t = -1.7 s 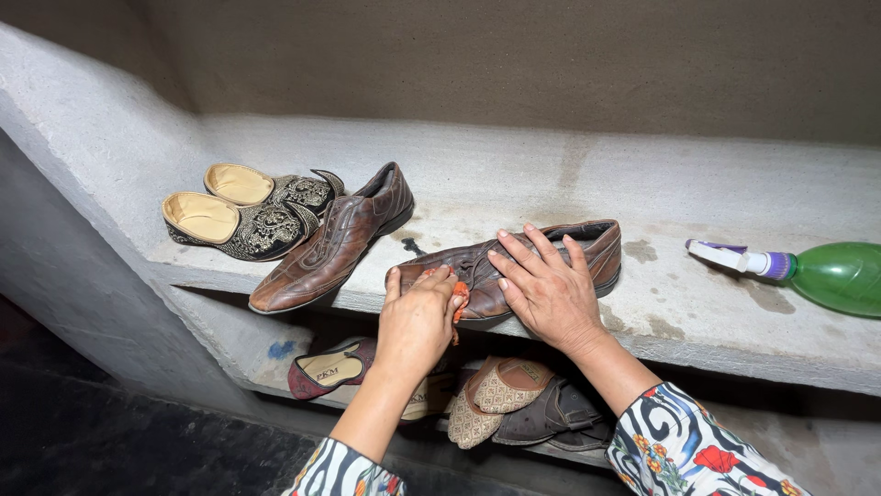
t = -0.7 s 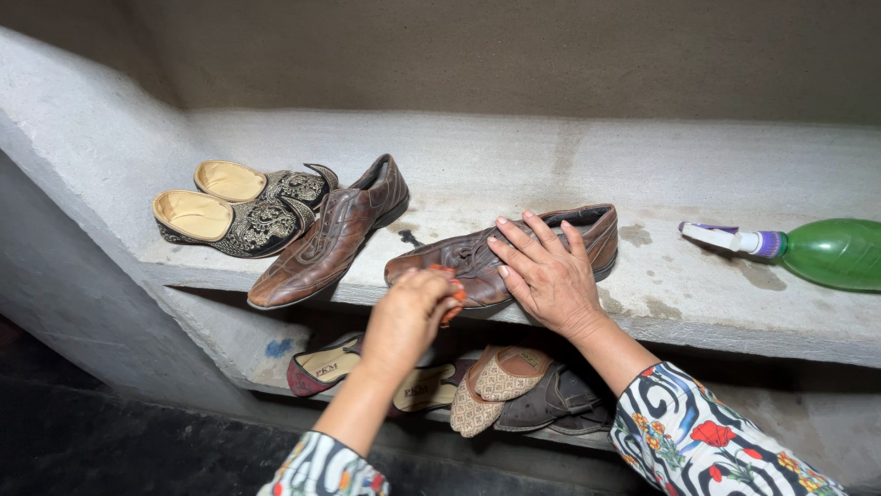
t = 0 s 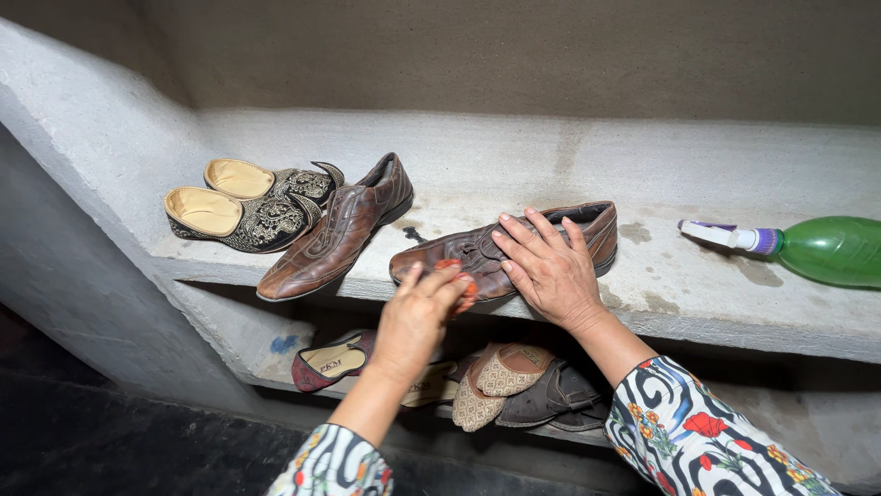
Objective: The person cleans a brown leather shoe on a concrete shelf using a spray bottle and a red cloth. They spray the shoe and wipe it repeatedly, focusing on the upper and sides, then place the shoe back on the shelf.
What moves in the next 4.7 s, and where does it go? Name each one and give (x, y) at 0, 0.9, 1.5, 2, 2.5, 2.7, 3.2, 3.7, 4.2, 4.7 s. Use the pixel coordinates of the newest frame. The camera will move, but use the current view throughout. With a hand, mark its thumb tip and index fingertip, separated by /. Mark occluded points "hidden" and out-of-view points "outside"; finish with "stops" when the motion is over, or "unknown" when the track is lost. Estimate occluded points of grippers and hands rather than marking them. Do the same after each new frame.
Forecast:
red-orange cloth: (458, 281) (493, 276) (507, 296) (566, 307) (577, 334) (585, 341) (589, 356) (579, 359) (563, 355) (550, 327)
green spray bottle: (827, 251) (827, 251) (827, 251) (851, 255) (850, 257) (830, 253) (808, 252) (793, 263) (823, 261) (842, 259)
left hand: (441, 305)/(465, 278) (488, 295)/(500, 279) (501, 314)/(511, 285) (563, 317)/(564, 294) (575, 336)/(571, 314) (583, 345)/(577, 322) (585, 358)/(578, 335) (575, 364)/(568, 339) (561, 360)/(552, 337) (544, 326)/(539, 304)
right hand: (504, 265)/(495, 234) (504, 265)/(496, 233) (558, 298)/(546, 250) (741, 263)/(737, 204) (766, 264)/(729, 211) (750, 266)/(700, 224) (707, 287)/(717, 257) (683, 328)/(686, 285) (684, 302)/(692, 263) (683, 277)/(705, 248)

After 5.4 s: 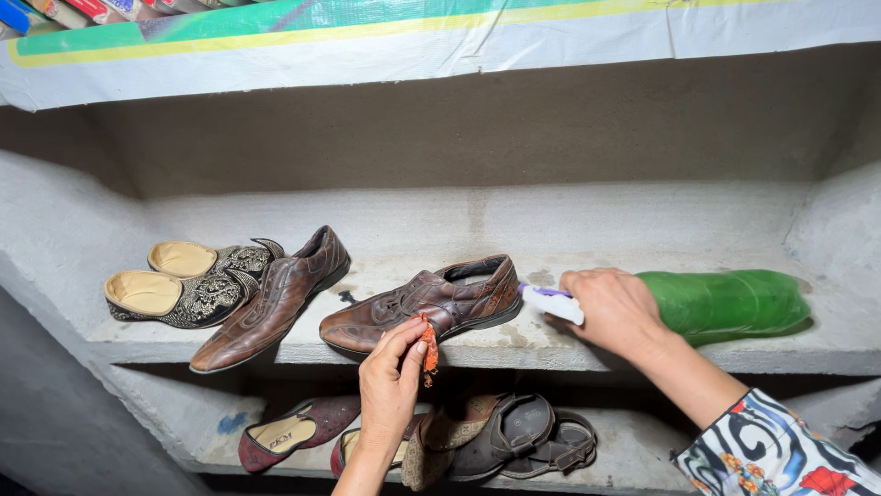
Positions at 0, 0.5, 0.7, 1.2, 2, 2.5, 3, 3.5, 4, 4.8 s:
red-orange cloth: (428, 344) (426, 342) (434, 335) (465, 319) (485, 294) (513, 274) (471, 307) (489, 296) (513, 280) (448, 310)
green spray bottle: (686, 304) (681, 301) (686, 299) (723, 274) (712, 272) stops
left hand: (423, 342)/(423, 325) (420, 341)/(420, 325) (428, 335)/(427, 318) (461, 327)/(458, 309) (487, 316)/(488, 290) (520, 308)/(526, 276) (465, 339)/(475, 305) (487, 333)/(497, 299) (514, 314)/(519, 279) (446, 341)/(454, 310)
right hand: (551, 321)/(571, 302) (546, 322)/(561, 291) (551, 319)/(574, 300) (574, 321)/(587, 277) (509, 265)/(489, 262) (504, 264)/(487, 261) (501, 268)/(484, 265) (501, 266)/(483, 264) (506, 263)/(484, 264) (499, 269)/(483, 264)

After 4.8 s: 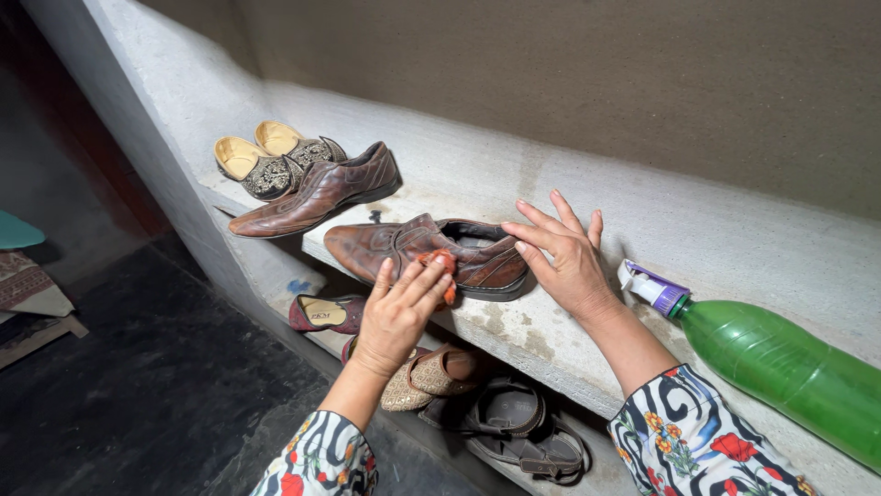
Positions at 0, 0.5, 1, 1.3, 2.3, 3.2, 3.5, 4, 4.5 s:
brown leather shoe: (427, 254) (430, 250) (435, 246) (439, 245) (432, 246) (463, 248) stops
red-orange cloth: (442, 269) (403, 261) (422, 257) (419, 250) (398, 232) (434, 230) (489, 235) (561, 267) (519, 249)
left hand: (428, 299)/(447, 271) (407, 276)/(405, 253) (426, 267)/(421, 241) (417, 244)/(414, 233) (390, 245)/(394, 230) (434, 243)/(432, 220) (482, 269)/(499, 245) (541, 293)/(569, 275) (498, 279)/(522, 257)
right hand: (515, 246)/(501, 233) (504, 254)/(498, 239) (496, 268)/(501, 243) (496, 270)/(500, 244) (500, 266)/(501, 244) (547, 227)/(542, 230) stops

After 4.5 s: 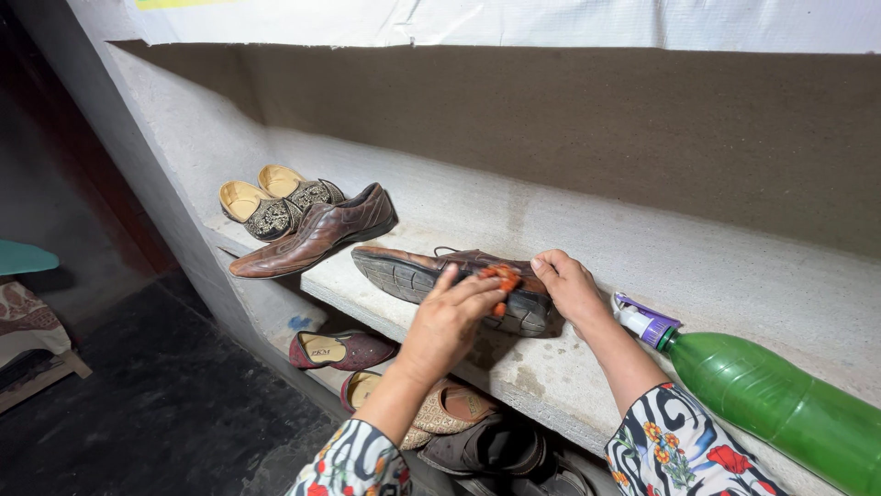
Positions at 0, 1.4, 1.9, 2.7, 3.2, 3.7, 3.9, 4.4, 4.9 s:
red-orange cloth: (502, 282) (453, 253) (423, 237) (380, 232) (434, 239) (390, 234) (378, 238) (422, 242) (380, 233)
left hand: (483, 311)/(505, 290) (432, 290)/(457, 258) (398, 280)/(424, 239) (363, 279)/(381, 237) (415, 276)/(439, 243) (361, 269)/(386, 231) (357, 258)/(374, 232) (404, 279)/(427, 247) (352, 266)/(377, 232)
right hand: (534, 261)/(534, 266) (503, 292)/(505, 264) (498, 291)/(503, 263) (506, 292)/(509, 263) (467, 283)/(498, 250) (459, 300)/(496, 244) (456, 303)/(494, 246) (451, 302)/(488, 248) (460, 301)/(494, 252)

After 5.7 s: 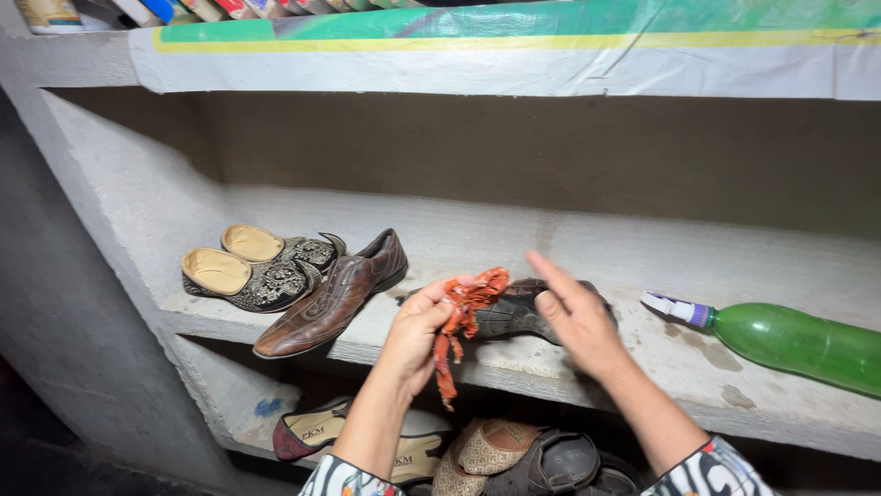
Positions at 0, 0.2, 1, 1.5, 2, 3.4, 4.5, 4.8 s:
red-orange cloth: (465, 310) (493, 339) (584, 303) (541, 294) (578, 305) (552, 300) (571, 287) (518, 301)
left hand: (451, 300)/(471, 280) (487, 316)/(499, 284) (507, 299)/(505, 279) (506, 299)/(505, 280) (505, 299)/(506, 284) (510, 315)/(507, 294) (508, 334)/(505, 310) (509, 337)/(506, 313)
right hand: (538, 296)/(534, 253) (494, 362)/(501, 297) (589, 313)/(586, 283) (549, 320)/(529, 288) (600, 341)/(570, 307) (589, 331)/(545, 303) (576, 308)/(564, 289) (530, 328)/(514, 304)

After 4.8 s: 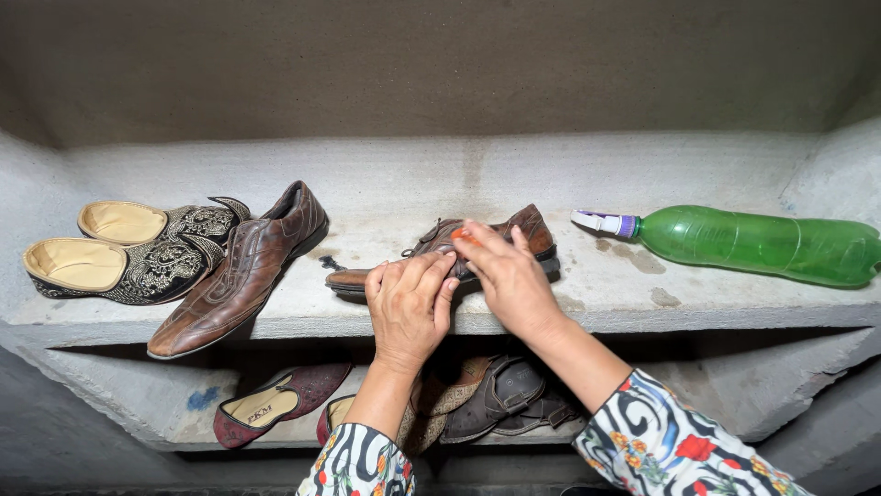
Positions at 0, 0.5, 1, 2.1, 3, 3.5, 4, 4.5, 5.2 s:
brown leather shoe: (446, 255) (447, 256) (444, 257) (449, 253) (467, 276) (470, 272) (482, 265) (467, 278) (414, 281)
red-orange cloth: (461, 238) (514, 217) (505, 225) (535, 213) (552, 244) (558, 261) (520, 318) (438, 327) (434, 255)
left hand: (457, 280)/(450, 254) (458, 281)/(452, 255) (458, 279)/(451, 254) (457, 287)/(450, 259) (434, 322)/(445, 287) (541, 285)/(521, 258) (505, 311)/(489, 310) (385, 320)/(384, 296) (375, 319)/(336, 257)
right hand: (478, 265)/(458, 242) (532, 242)/(507, 226) (520, 252)/(498, 234) (554, 246)/(531, 215) (568, 265)/(555, 243) (564, 284)/(558, 254) (530, 340)/(516, 311) (456, 354)/(440, 325) (466, 291)/(430, 256)

